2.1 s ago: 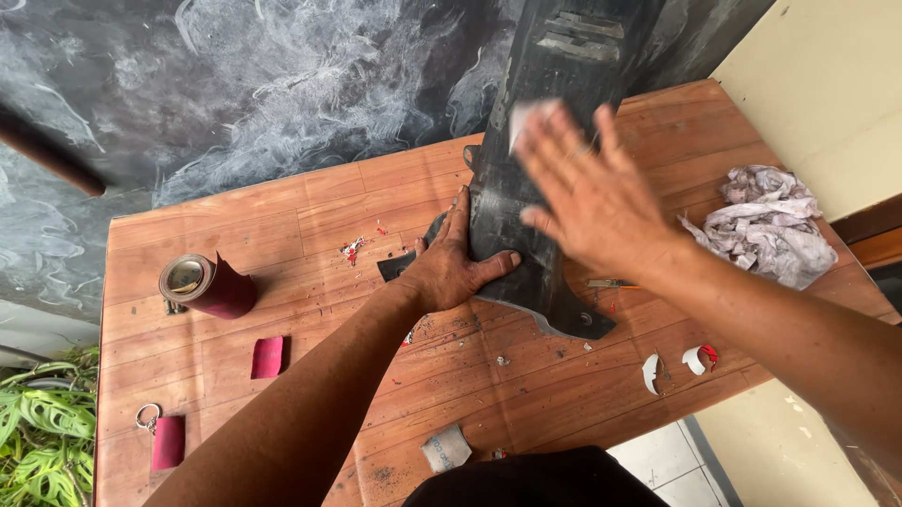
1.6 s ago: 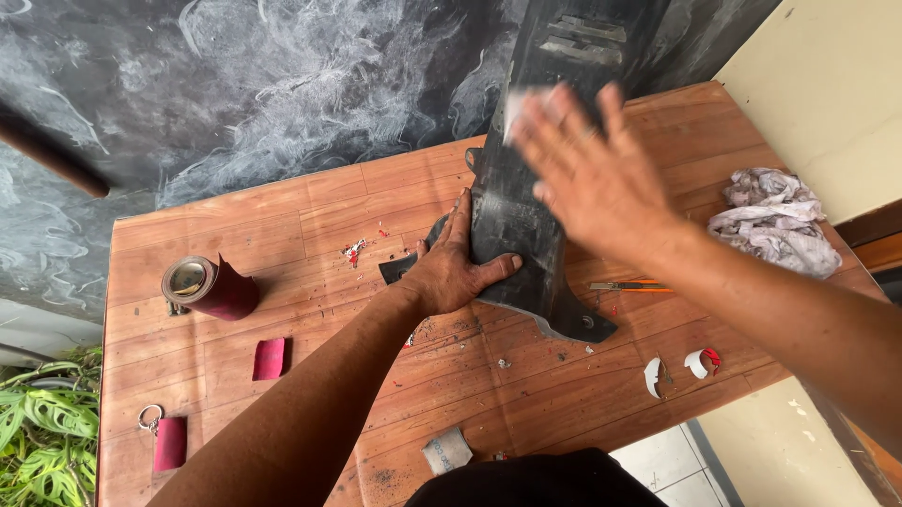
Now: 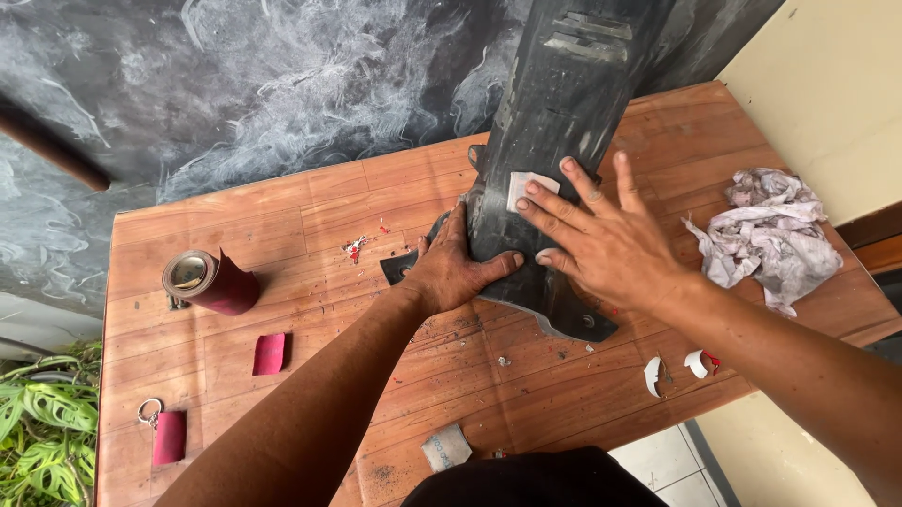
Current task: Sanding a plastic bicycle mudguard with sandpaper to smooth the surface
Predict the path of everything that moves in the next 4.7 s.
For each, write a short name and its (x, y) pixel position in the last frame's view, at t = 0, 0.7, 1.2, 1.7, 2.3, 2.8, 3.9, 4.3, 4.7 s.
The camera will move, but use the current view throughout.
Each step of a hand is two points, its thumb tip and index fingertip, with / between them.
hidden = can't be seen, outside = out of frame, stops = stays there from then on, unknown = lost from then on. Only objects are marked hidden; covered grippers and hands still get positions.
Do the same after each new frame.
small pale sandpaper piece: (531, 193) (582, 106) (525, 225) (538, 237) (551, 193) (538, 174) (556, 177) (550, 232) (546, 244)
left hand: (520, 258)/(467, 198) (517, 258)/(475, 199) (526, 254)/(465, 205) (523, 251)/(463, 204) (513, 249)/(462, 200) (515, 259)/(458, 194) (519, 255)/(462, 203) (519, 237)/(466, 204) (525, 220)/(463, 193)
right hand: (540, 261)/(518, 205) (559, 190)/(568, 109) (514, 297)/(513, 238) (522, 309)/(527, 253) (535, 263)/(541, 195) (531, 243)/(526, 179) (536, 245)/(544, 184) (526, 281)/(538, 242) (516, 313)/(531, 255)

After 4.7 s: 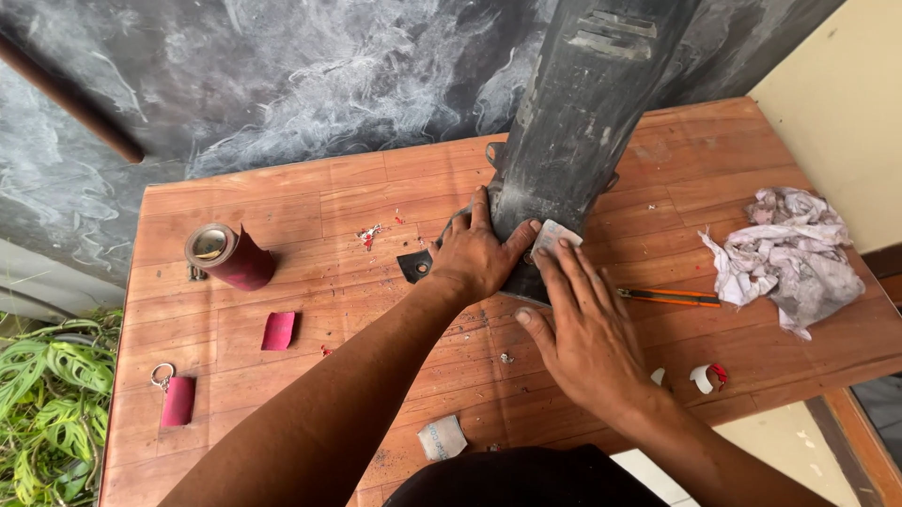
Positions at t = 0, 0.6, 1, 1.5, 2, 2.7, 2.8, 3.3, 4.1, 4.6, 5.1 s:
small pale sandpaper piece: (555, 242) (562, 228) (563, 233) (568, 222) (566, 230) (565, 234) (573, 225) (572, 231) (571, 210) (561, 226) (566, 188)
left hand: (537, 218)/(479, 188) (534, 218)/(484, 190) (545, 230)/(483, 188) (544, 227)/(483, 188) (543, 224)/(486, 188) (541, 225)/(485, 189) (541, 224)/(484, 188) (542, 222)/(485, 187) (537, 234)/(496, 173) (533, 237)/(494, 168) (536, 244)/(493, 166)
right hand: (520, 307)/(539, 253) (519, 278)/(553, 227) (528, 276)/(561, 228) (530, 258)/(567, 215) (523, 270)/(561, 227) (526, 268)/(564, 231) (527, 254)/(568, 220) (525, 263)/(568, 227) (535, 256)/(561, 204) (522, 280)/(546, 223) (537, 250)/(556, 180)

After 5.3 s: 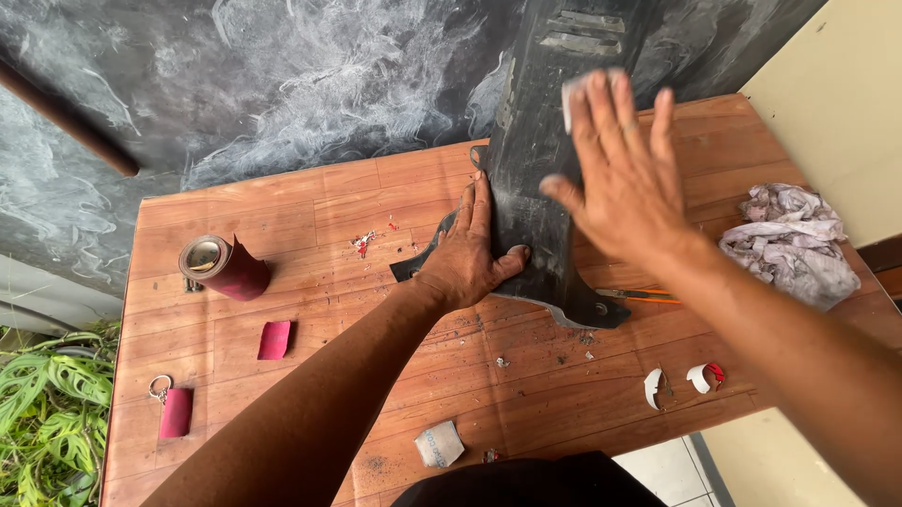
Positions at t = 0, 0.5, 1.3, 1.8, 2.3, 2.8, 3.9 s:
small pale sandpaper piece: (588, 99) (560, 125) (515, 153) (515, 139) (512, 158) (525, 167) (544, 175)
right hand: (541, 182)/(575, 86) (541, 218)/(542, 127) (524, 225)/(499, 163) (527, 209)/(497, 151) (530, 213)/(494, 168) (536, 220)/(505, 176) (546, 234)/(527, 178)

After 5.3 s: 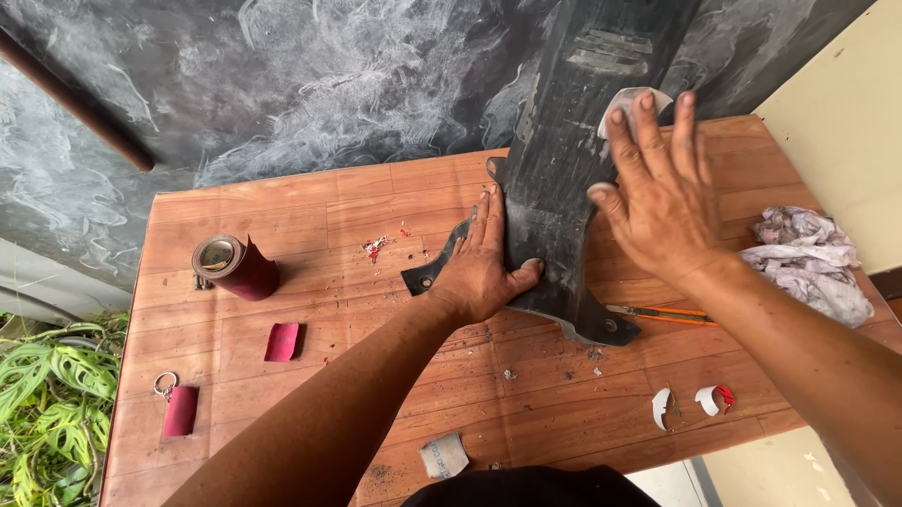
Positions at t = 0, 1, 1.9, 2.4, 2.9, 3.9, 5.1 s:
small pale sandpaper piece: (633, 113) (613, 142) (556, 191) (535, 186) (539, 228) (528, 242) (574, 256)
left hand: (540, 265)/(496, 189) (541, 265)/(499, 188) (537, 266)/(494, 187) (536, 263)/(489, 197) (540, 259)/(491, 204) (498, 259)/(486, 222) (541, 270)/(476, 228)
right hand: (593, 191)/(614, 114) (591, 210)/(599, 143) (564, 258)/(544, 193) (544, 239)/(522, 191) (523, 287)/(528, 231) (492, 310)/(514, 243) (543, 313)/(576, 256)

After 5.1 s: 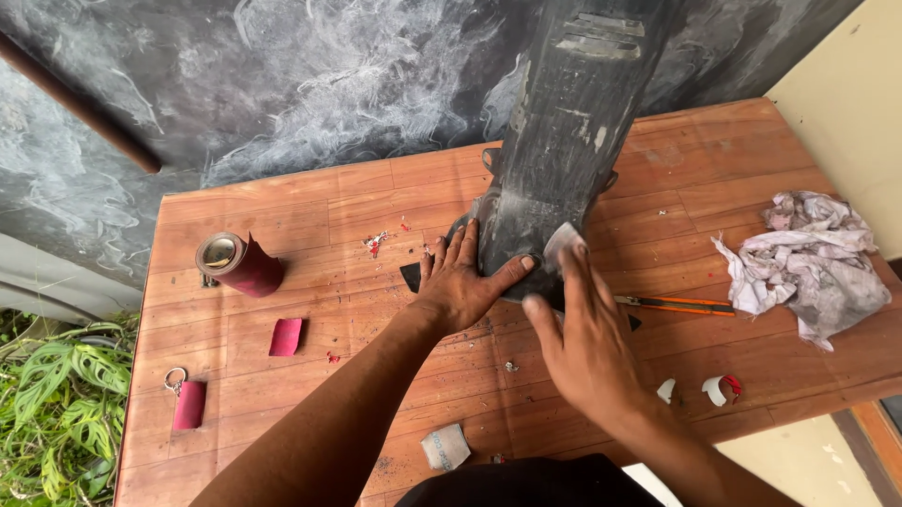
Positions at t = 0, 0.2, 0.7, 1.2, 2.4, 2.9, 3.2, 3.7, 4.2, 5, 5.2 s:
small pale sandpaper piece: (562, 246) hidden hidden hidden (514, 277) (510, 283) (489, 275) (481, 263) (488, 230) (492, 253) (480, 221)
left hand: (530, 261)/(469, 222) (536, 256)/(477, 218) (536, 258)/(476, 219) (531, 253)/(475, 218) (492, 241)/(473, 219) (485, 249)/(476, 226) (468, 274)/(460, 240) (463, 286)/(459, 243) (522, 317)/(494, 233) (557, 318)/(494, 245) (540, 254)/(482, 218)
right hand: (532, 305)/(565, 247) (562, 247)/(586, 233) (571, 215)/(590, 213) (580, 219)/(585, 226) (490, 365)/(498, 285) (499, 369)/(496, 295) (486, 356)/(478, 283) (467, 346)/(470, 273) (511, 260)/(504, 239) (531, 259)/(573, 206) (532, 257)/(573, 205)

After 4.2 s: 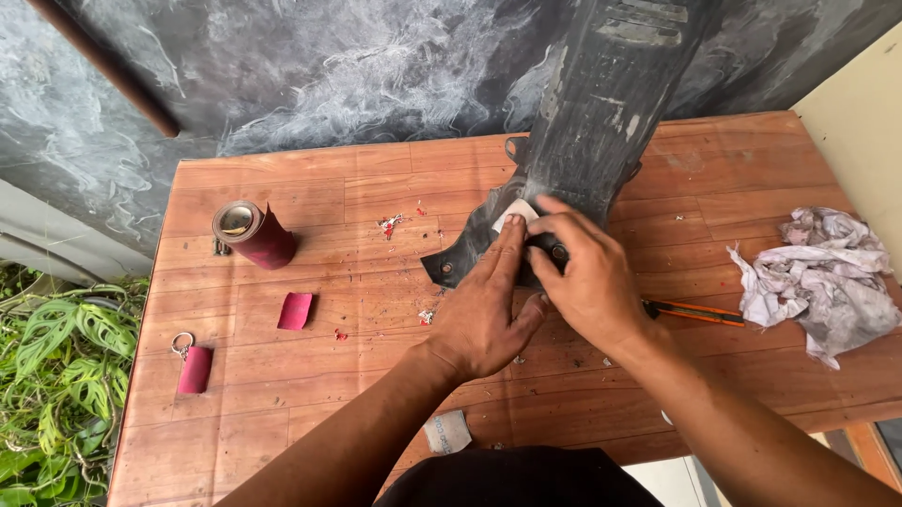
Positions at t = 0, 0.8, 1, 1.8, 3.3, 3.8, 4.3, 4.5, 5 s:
small pale sandpaper piece: (514, 217) (517, 240) (506, 207) (508, 210) hidden hidden hidden hidden hidden
left hand: (542, 306)/(520, 220) (581, 309)/(518, 233) (567, 244)/(506, 206) (571, 236)/(502, 210) (593, 270)/(516, 234) (585, 233)/(513, 202) (566, 203)/(504, 188) (591, 266)/(521, 208) (562, 221)/(505, 205)
right hand: (536, 249)/(530, 227) (552, 251)/(600, 201) stops

